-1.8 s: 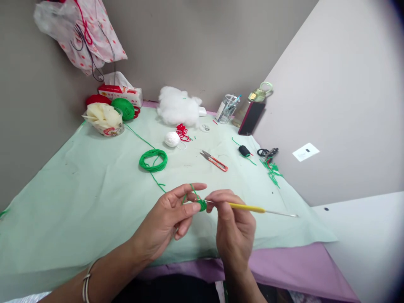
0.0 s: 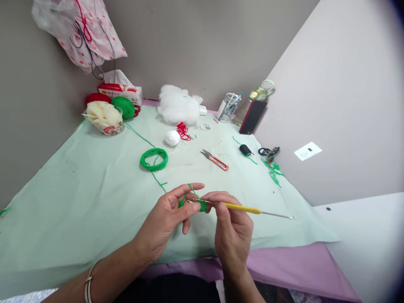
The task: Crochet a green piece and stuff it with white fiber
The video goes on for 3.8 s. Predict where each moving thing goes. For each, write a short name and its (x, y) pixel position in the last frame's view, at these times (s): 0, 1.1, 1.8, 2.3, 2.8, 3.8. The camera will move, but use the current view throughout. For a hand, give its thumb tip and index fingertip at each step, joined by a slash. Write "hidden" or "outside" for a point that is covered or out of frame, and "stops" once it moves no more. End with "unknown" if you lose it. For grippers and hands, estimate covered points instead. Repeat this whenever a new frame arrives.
yellow-handled crochet hook: (241, 208) (247, 232) (247, 208) (252, 189) (247, 191) (242, 210)
small green crochet piece: (202, 205) (196, 205) (200, 205) (251, 212) (221, 205) (206, 206)
left hand: (206, 202)/(206, 186) (201, 201)/(202, 184) (200, 198)/(203, 184) (166, 175)/(169, 176) unknown
right hand: (215, 202)/(205, 200) (219, 215)/(209, 211) (226, 202)/(215, 203) (250, 190)/(246, 198) (232, 189)/(223, 195) (215, 201)/(208, 199)

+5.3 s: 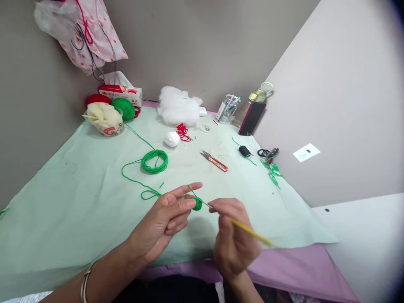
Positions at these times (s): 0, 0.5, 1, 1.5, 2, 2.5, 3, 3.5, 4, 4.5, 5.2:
yellow-handled crochet hook: (250, 231) (255, 216) (231, 227) (240, 209) (243, 196) (242, 200) (248, 232) (244, 207) (249, 204) (242, 200) (234, 238)
right hand: (216, 212)/(207, 207) (227, 206)/(216, 207) (208, 209)/(200, 204) (216, 199)/(207, 199) (227, 194)/(216, 199) (223, 197)/(212, 201) (218, 216)/(207, 212) (223, 202)/(212, 204) (225, 200)/(215, 200) (227, 198)/(215, 202) (212, 213)/(204, 207)

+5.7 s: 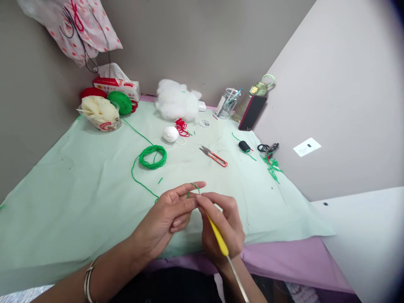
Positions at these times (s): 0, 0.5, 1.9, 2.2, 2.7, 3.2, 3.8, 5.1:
yellow-handled crochet hook: (218, 237) (242, 196) (228, 239) (249, 220) (243, 201) (235, 190) (220, 190) (247, 206)
small green crochet piece: (201, 202) (202, 201) hidden (197, 199) (200, 199) (202, 197) (196, 193) (194, 200)
left hand: (203, 195)/(205, 183) (203, 198)/(206, 188) (206, 200)/(206, 183) (200, 195)/(202, 185) (202, 197)/(205, 189) (196, 192)/(204, 183) (195, 190)/(200, 183) (200, 199)/(198, 183)
right hand: (208, 205)/(202, 197) (223, 192)/(213, 194) (205, 210)/(199, 201) (223, 206)/(211, 200) (223, 194)/(211, 193) (225, 187)/(217, 188) (216, 185)/(210, 186) (223, 200)/(210, 201)

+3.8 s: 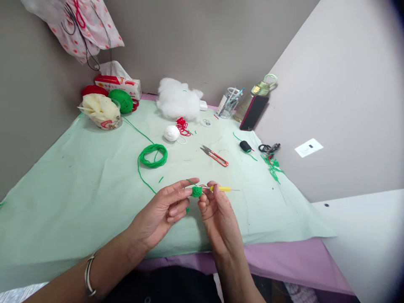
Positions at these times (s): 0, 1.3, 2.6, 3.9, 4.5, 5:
yellow-handled crochet hook: (220, 189) (247, 205) (251, 221) (245, 237) (245, 236) (243, 207)
small green crochet piece: (196, 192) (194, 199) (194, 199) (193, 196) (196, 202) (199, 205)
left hand: (195, 189)/(200, 182) (199, 198)/(198, 182) (199, 198)/(196, 180) (196, 197)/(195, 186) (200, 200)/(202, 182) (204, 201)/(204, 180)
right hand: (216, 184)/(210, 185) (223, 199)/(210, 200) (224, 209)/(214, 205) (213, 216)/(203, 211) (216, 212)/(206, 206) (220, 200)/(209, 201)

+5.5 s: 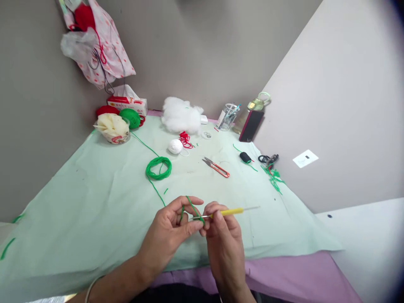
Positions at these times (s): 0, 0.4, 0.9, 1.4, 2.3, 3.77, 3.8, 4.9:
yellow-handled crochet hook: (230, 212) (218, 250) (201, 283) outside (81, 157) (233, 231) (236, 228) (238, 219)
small green crochet piece: (199, 221) (185, 248) hidden hidden (48, 181) (185, 213) (185, 213) (186, 221)
coil of green yarn: (158, 168) (158, 168) (158, 168) (168, 168) stops
left hand: (207, 219)/(204, 207) (191, 236)/(187, 241) unknown
right hand: (216, 211)/(207, 215) (197, 219)/(192, 211) (175, 239)/(152, 240) (213, 191)/(207, 180) (243, 196)/(239, 189) (204, 218)/(194, 215) (206, 216)/(196, 215) (218, 212)/(207, 216)

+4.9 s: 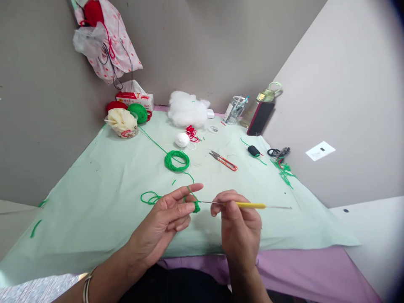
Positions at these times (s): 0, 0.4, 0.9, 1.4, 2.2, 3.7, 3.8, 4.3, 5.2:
yellow-handled crochet hook: (249, 205) (249, 221) (242, 203) (240, 201) (250, 229) (237, 246) (215, 252) (219, 241) (242, 225)
right hand: (227, 199)/(217, 202) (220, 208)/(211, 204) (223, 199)/(214, 202) (223, 198)/(213, 203) (219, 214)/(208, 211) (209, 221)/(200, 212) (206, 221)/(198, 212) (207, 214)/(199, 206) (214, 214)/(203, 210)

